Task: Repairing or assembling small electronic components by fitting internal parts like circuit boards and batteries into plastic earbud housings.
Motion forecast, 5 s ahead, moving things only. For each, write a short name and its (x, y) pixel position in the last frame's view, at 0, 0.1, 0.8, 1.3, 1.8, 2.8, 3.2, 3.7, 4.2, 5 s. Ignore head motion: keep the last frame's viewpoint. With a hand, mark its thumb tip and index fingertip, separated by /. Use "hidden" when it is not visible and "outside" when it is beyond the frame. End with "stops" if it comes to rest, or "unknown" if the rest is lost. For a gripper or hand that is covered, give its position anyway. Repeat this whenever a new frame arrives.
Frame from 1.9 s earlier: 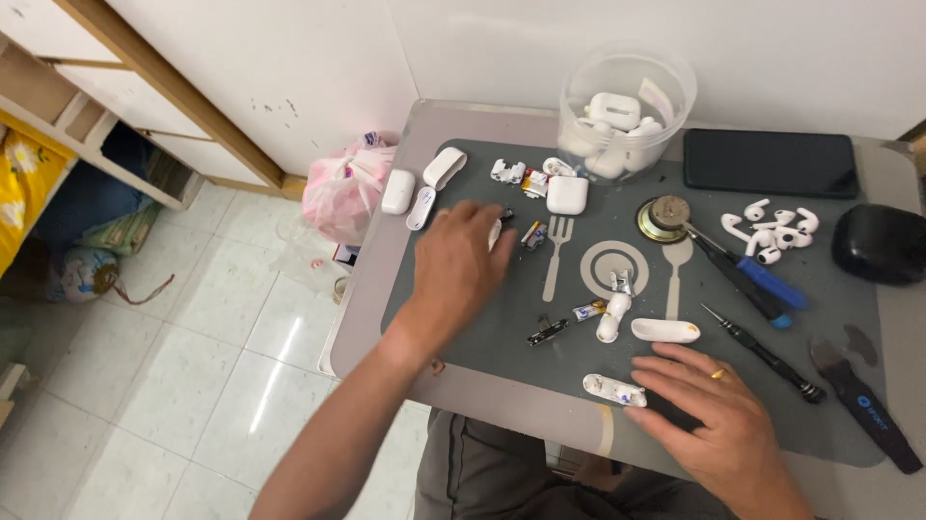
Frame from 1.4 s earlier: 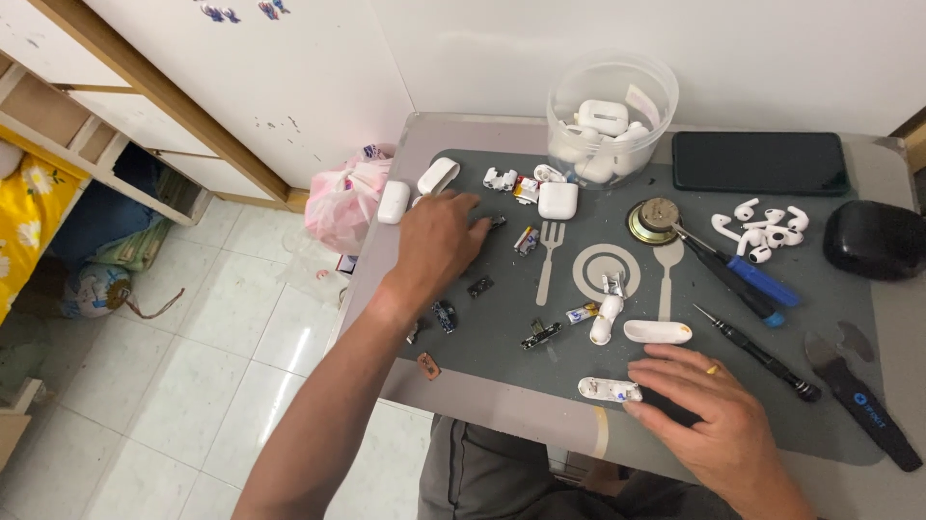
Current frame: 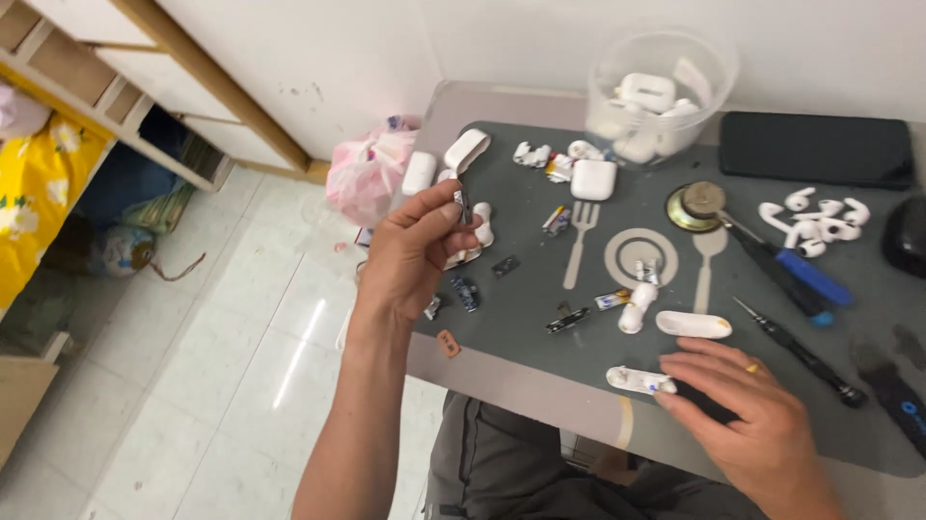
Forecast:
small gray metal plate: (462, 207) (462, 219) (516, 268) hidden hidden hidden (551, 463) (614, 416) (631, 447) (642, 462)
left hand: (458, 208)/(460, 190) (456, 225)/(459, 201) (516, 275)/(516, 243) (528, 278)/(532, 252) (539, 448)/(561, 474) (481, 477)/(499, 468) (550, 480)/(553, 467) (602, 422)/(609, 387) (614, 431)/(628, 427) (631, 475)/(642, 447)
right hand: (661, 391)/(663, 368) (663, 393)/(660, 365) (662, 386)/(661, 358) (664, 385)/(661, 358) (657, 381)/(662, 367) (653, 374)/(659, 360) (649, 382)/(653, 365) (639, 447)/(662, 416) (636, 459)/(642, 440) (644, 467)/(658, 452)

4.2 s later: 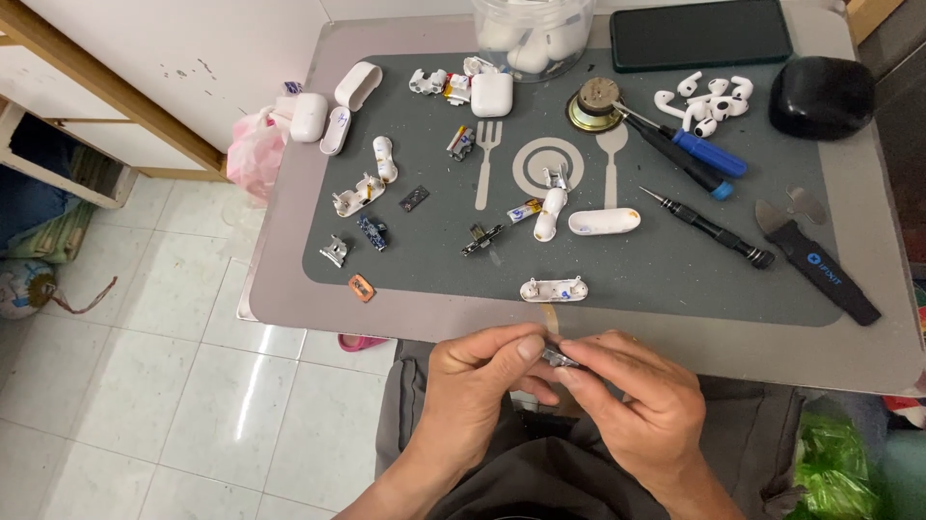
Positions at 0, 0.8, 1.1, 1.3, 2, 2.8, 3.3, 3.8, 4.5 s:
small gray metal plate: (556, 355) (566, 366) (563, 372) (561, 373) (552, 377) (564, 372) (566, 368) (563, 363) (562, 286)
left hand: (537, 343)/(552, 339) (554, 379)/(561, 347) (558, 380)/(558, 362) (547, 373)/(548, 365) (569, 383)/(552, 357) (572, 385)/(564, 357) (567, 373)/(556, 354) (559, 368)/(555, 348) (552, 293)/(553, 279)
right hand: (563, 367)/(565, 345) (573, 375)/(583, 354) (574, 379)/(582, 356) (571, 390)/(585, 348) (565, 395)/(567, 363) (586, 378)/(574, 357) (593, 372)/(581, 356) (585, 376)/(581, 349) (581, 289)/(575, 276)

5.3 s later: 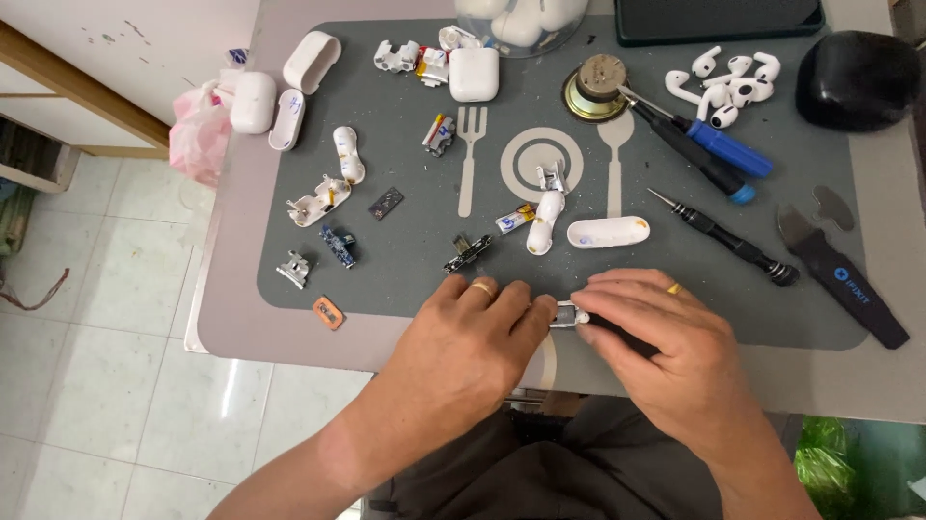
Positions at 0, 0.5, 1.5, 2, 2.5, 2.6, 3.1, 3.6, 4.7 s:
white oval housing shell with posts: (561, 315) (544, 314) (561, 321) (559, 318) (561, 324) (562, 323) (552, 318) (546, 322) (529, 312)
small gray metal plate: (561, 313) (506, 293) (552, 327) (554, 316) (553, 320) (552, 318) (552, 314) (548, 320) (529, 310)
small silver battery with yellow tape: (515, 218) (515, 218) (515, 218) (515, 218) (515, 218) (515, 218) (515, 218) (515, 218) (502, 196)
left hand: (516, 312)/(535, 305) (498, 311)/(505, 291) (537, 348)/(554, 336) (538, 314)/(549, 309) (551, 325)/(561, 308) (551, 327)/(562, 308) (553, 329)/(557, 293) (537, 334)/(537, 302) (478, 209)/(485, 223)
right hand: (581, 324)/(574, 299) (575, 321)/(570, 296) (579, 329)/(576, 301) (583, 322)/(577, 301) (589, 317)/(582, 302) (592, 319)/(583, 303) (591, 319)/(581, 300) (575, 330)/(566, 299) (561, 325)/(563, 280)

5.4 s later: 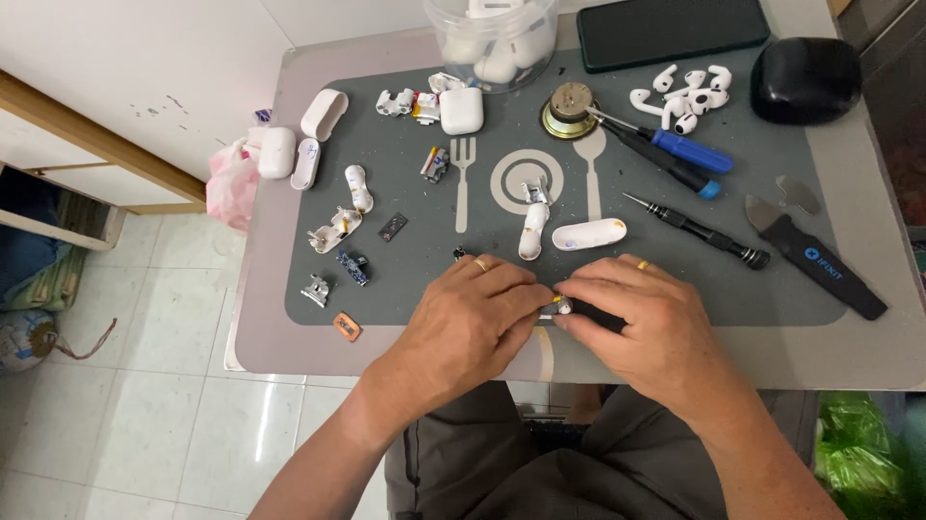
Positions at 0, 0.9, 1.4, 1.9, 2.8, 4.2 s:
left hand: (533, 306)/(548, 295) (567, 337)/(538, 296) (525, 319)/(538, 275) (539, 322)/(548, 291) (534, 302)/(546, 290) (529, 318)/(529, 326)

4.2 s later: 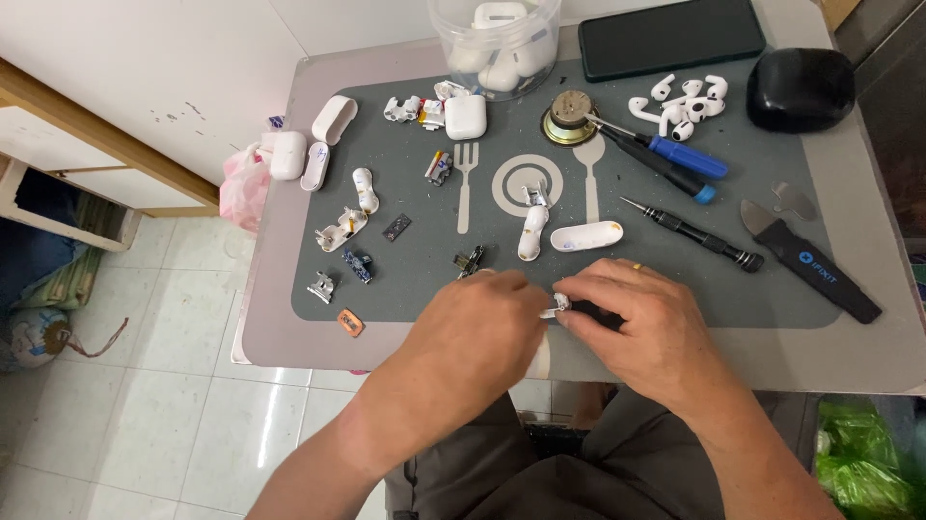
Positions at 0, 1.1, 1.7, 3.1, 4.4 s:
white oval housing shell with posts: (553, 308) (544, 308) (557, 305) (537, 307) (517, 315)
small silver battery with yellow tape: hidden (545, 286) (551, 303) (540, 303) (535, 308)
left hand: (526, 313)/(527, 321) (528, 278)/(532, 280) (536, 310)/(552, 306) (528, 315)/(534, 291) (463, 284)/(468, 250)

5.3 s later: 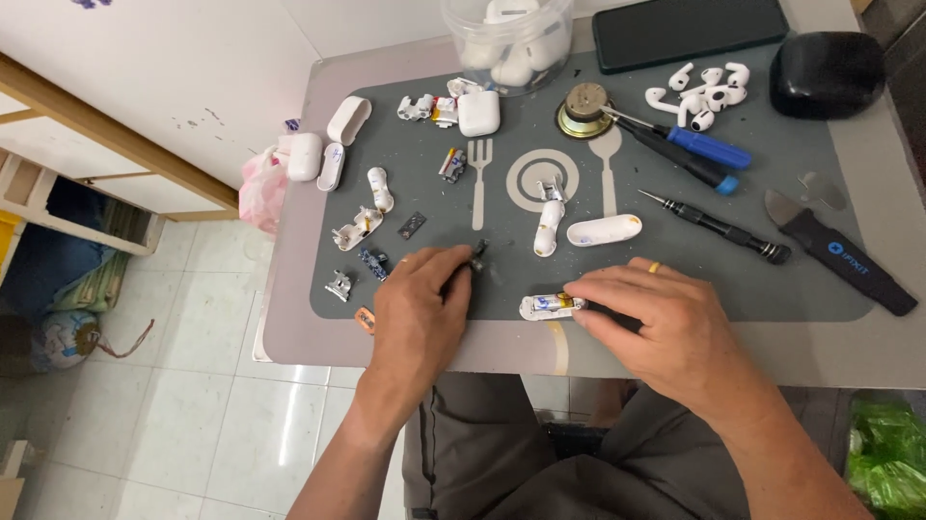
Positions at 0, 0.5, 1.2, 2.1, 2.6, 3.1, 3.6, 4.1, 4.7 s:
white oval housing shell with posts: (551, 308) (552, 307) (587, 300) (587, 300) (586, 308) (591, 305) (592, 306) (593, 305) (561, 304)
black circuit board with charging port: (476, 259) (491, 276) (622, 309) (559, 303) (567, 303) (569, 302) (571, 303) (570, 301) (549, 300)
left hand: (457, 272)/(470, 251) (479, 283)/(479, 270) (593, 310)/(602, 305) (546, 318)/(556, 289) (546, 316)/(555, 303) (549, 312)/(559, 297) (549, 314)/(559, 299) (547, 314)/(559, 293) (545, 321)/(543, 271)
right hand: (579, 307)/(570, 293) (577, 308)/(569, 289) (610, 332)/(616, 338) (585, 315)/(585, 268) (590, 305)/(577, 286) (591, 305)/(578, 288) (589, 304)/(581, 289) (588, 311)/(573, 282) (581, 313)/(567, 303)

